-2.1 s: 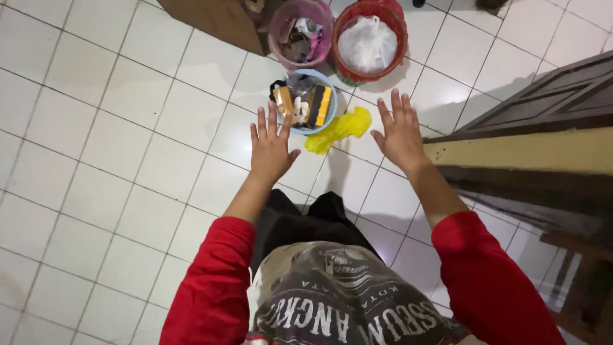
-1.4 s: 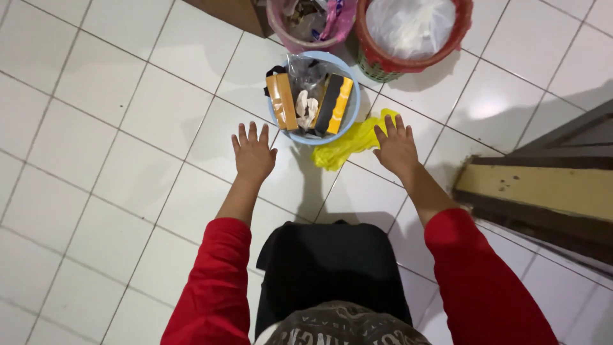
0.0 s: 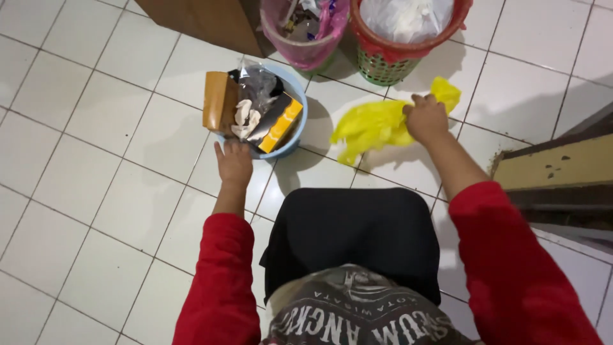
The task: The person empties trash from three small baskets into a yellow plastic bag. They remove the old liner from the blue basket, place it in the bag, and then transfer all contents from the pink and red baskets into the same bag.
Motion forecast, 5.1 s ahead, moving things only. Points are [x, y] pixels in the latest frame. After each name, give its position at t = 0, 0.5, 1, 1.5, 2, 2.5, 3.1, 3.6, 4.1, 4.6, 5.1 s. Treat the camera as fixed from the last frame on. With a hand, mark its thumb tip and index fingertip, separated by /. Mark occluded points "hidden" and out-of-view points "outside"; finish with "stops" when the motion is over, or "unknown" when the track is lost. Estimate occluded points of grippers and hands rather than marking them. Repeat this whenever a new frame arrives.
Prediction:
blue plastic basket: [262, 111] [264, 106] [257, 114] [209, 74] stops
yellow plastic bag: [388, 123] [385, 111] [350, 29] [350, 29] [350, 29] [350, 29] [350, 29] [321, 42] [264, 18] [278, 93] [276, 83]
basket with pink liner: [305, 27] [305, 27] [342, 21] [331, 47] [318, 62] [303, 61] [305, 50] [299, 22] stops
left hand: [248, 154]/[244, 148] [262, 157]/[256, 151] [248, 172]/[244, 156] [304, 109]/[298, 101] [310, 110]/[308, 108] [310, 110]/[291, 109] [331, 128]/[307, 106] [301, 134]/[288, 119] [320, 138]/[306, 121] [295, 126]/[279, 103] [239, 125]/[231, 108]
right hand: [411, 119]/[407, 114] [414, 102]/[416, 95] [372, 58]/[380, 65] [364, 89]/[369, 96] [364, 90]/[371, 96] [362, 98]/[358, 104] [374, 127]/[371, 100] [362, 122]/[361, 118] [385, 77]/[363, 75] [400, 43]/[394, 38] [389, 98]/[390, 86]

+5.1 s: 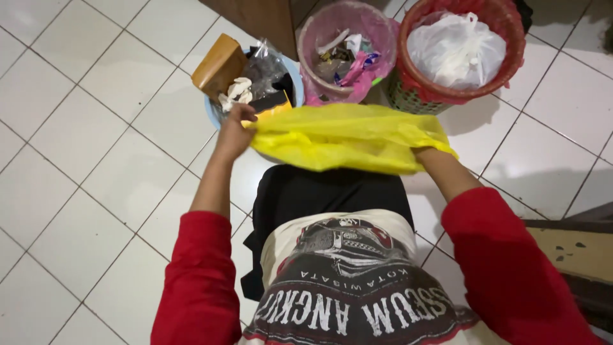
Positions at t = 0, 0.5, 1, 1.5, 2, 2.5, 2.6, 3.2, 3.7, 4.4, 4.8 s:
yellow plastic bag: [345, 139] [353, 126] [300, 81] [275, 96] [208, 61] [242, 76] [254, 81] [277, 99] [266, 89] [236, 68] [237, 78]
brown cardboard box: [218, 66] [218, 66] [218, 66] [218, 66] [188, 53] [194, 36] [206, 27] [299, 55] [337, 125] [327, 152] [327, 152]
clear plastic packaging: [265, 67] [265, 67] [265, 67] [265, 67] [265, 67] [265, 67] [265, 67] [265, 67] [265, 67] [265, 67] [243, 56]
left hand: [255, 129]/[251, 111] [333, 181]/[337, 170] [303, 193]/[302, 188] [286, 172]/[274, 171] [286, 179]/[282, 155] [286, 164]/[284, 156] [289, 163]/[285, 158] [276, 164]/[266, 149] [275, 155]/[266, 133] [281, 161]/[267, 144] [277, 156]/[261, 141]
right hand: [405, 132]/[407, 121] [350, 210]/[339, 199] [347, 124]/[356, 95] [310, 103]/[310, 92] [241, 84]/[213, 57] [254, 54]/[224, 38] [264, 47]/[237, 23] [355, 62]/[352, 20] [311, 141]/[304, 135] [268, 86]/[269, 31] [291, 74]/[286, 64]

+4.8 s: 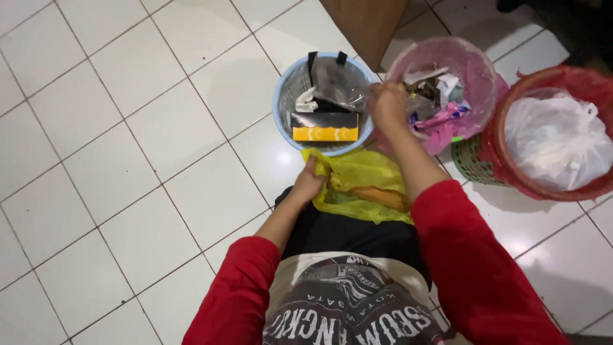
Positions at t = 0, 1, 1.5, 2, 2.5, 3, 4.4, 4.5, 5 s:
yellow plastic bag: [362, 186] [357, 179] [355, 179] [367, 177] [367, 184] [364, 177] [381, 175] [377, 174] [365, 188]
clear plastic packaging: [342, 86] [353, 188] [364, 186] [364, 186] [364, 186] [364, 186] [364, 186] [364, 186] hidden
yellow and black box: [325, 127] [325, 127] [319, 117] [344, 95] [397, 145] [380, 188] [348, 172] stops
left hand: [323, 176]/[312, 153] [317, 188]/[310, 157] [315, 188]/[310, 162] [314, 182]/[308, 156] [316, 171]/[308, 143] [332, 180]/[325, 148] [317, 166]/[311, 138] [319, 167]/[310, 143] [315, 178]/[310, 156]
right hand: [372, 99]/[371, 86] [377, 173]/[378, 169] [342, 130]/[333, 95] [371, 108]/[385, 60] [438, 146]/[449, 90] [361, 185]/[355, 161] [465, 145]/[474, 139] [458, 142]/[470, 127] [336, 115]/[341, 89]

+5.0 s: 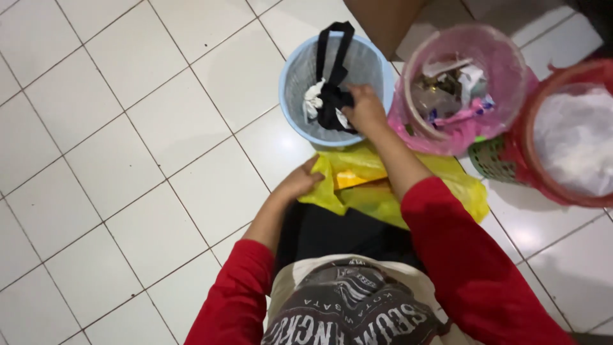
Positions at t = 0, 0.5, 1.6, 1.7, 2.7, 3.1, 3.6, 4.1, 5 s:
blue plastic basket: [336, 90] [336, 90] [336, 90] [336, 90] [336, 90] [320, 104] [337, 107] [336, 78] [336, 78]
yellow plastic bag: [374, 187] [350, 187] [402, 187] [392, 177] [378, 182] [366, 183] [363, 187] [348, 162] [339, 154]
black cloth with straps: [333, 101] [330, 94] [373, 177] [370, 169] [347, 160] stops
white plastic bin liner: [336, 86] [336, 86] [336, 86] [336, 86] [336, 86] [336, 86] [338, 110] [338, 117] [337, 126]
left hand: [322, 177]/[316, 154] [315, 182]/[313, 163] [329, 164]/[324, 131] [325, 175]/[324, 138] [307, 137]/[316, 146] [307, 147]/[311, 151] [305, 155]/[305, 153] [275, 133]/[275, 111] [260, 117]/[248, 89]
right hand: [343, 112]/[348, 85] [337, 120]/[332, 109] [386, 151]/[379, 146] [385, 145]/[382, 148] [454, 189]/[457, 168] [434, 148]/[429, 126] [379, 123]/[379, 126] [393, 104]/[394, 97] [405, 80]/[406, 57]

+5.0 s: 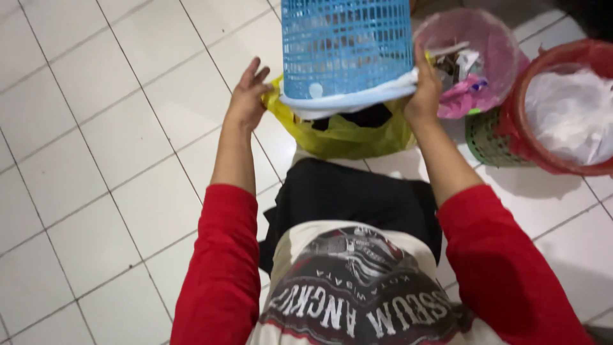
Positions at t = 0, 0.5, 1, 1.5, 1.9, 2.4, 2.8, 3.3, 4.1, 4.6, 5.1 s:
blue plastic basket: [348, 53] [357, 41] [342, 76] [363, 62] [368, 41] [360, 66] [366, 69] [368, 69] [370, 64] [352, 56] [344, 51]
yellow plastic bag: [345, 132] [342, 126] [347, 159] [363, 150] [354, 139] [365, 153] [358, 150] [362, 153] [357, 149] [353, 142] [352, 141]
white plastic bin liner: [345, 102] [350, 88] [345, 142] [357, 128] [353, 93] [364, 81] [364, 74] [364, 73] [367, 66] [350, 51] [342, 39]
small wooden stick: [348, 109] [348, 109] [348, 109] [348, 109] [348, 109] [348, 109] [348, 109] [326, 115] hidden hidden hidden
left hand: [269, 91]/[259, 63] [259, 88]/[247, 73] [334, 97]/[333, 89] [324, 124]/[316, 117] [315, 102]/[314, 100] [331, 87]/[331, 85] [293, 83]/[293, 78] [316, 127]/[310, 120] [304, 102]/[293, 92] [301, 97]/[298, 107] [305, 95]/[299, 99]
right hand: [414, 61]/[417, 37] [431, 62]/[423, 40] [404, 111]/[411, 87] [435, 87]/[429, 65] [408, 88]/[434, 57] [408, 85]/[408, 76] [410, 87]/[413, 80] [410, 90]/[409, 87] [408, 89]/[406, 92] [387, 84]/[386, 82] [384, 78]/[395, 95]

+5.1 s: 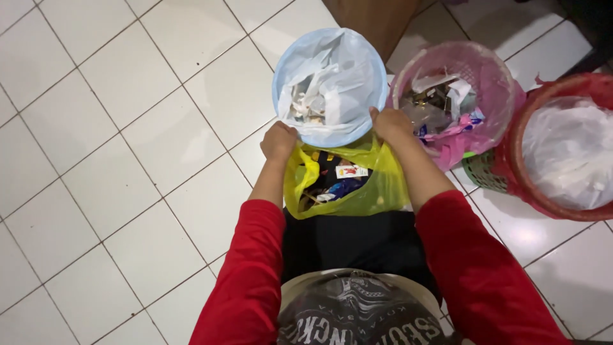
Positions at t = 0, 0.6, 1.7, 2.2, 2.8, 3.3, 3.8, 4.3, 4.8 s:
blue plastic basket: [330, 87] [340, 85] [338, 89] [328, 87] [318, 86] [310, 89] [314, 88] [316, 89] [309, 92]
yellow plastic bag: [345, 178] [346, 185] [344, 196] stops
white plastic bin liner: [329, 88] [338, 86] [337, 90] [328, 88] [318, 87] [311, 89] [314, 88] [316, 90] [311, 93]
left hand: [294, 129]/[288, 131] [297, 126]/[290, 125] [334, 144]/[329, 142] [322, 137]/[321, 138] [330, 144]/[322, 132] [329, 141]/[324, 130] [328, 143]/[323, 133] [330, 145]/[324, 136] [325, 146]/[319, 144]
right hand: [371, 108]/[382, 122] [377, 120]/[390, 118] [360, 127]/[361, 127] [354, 138]/[358, 120] [360, 121]/[356, 121] [350, 130]/[349, 128] [346, 134]/[349, 129] [348, 131]/[348, 130] [361, 136]/[362, 134]

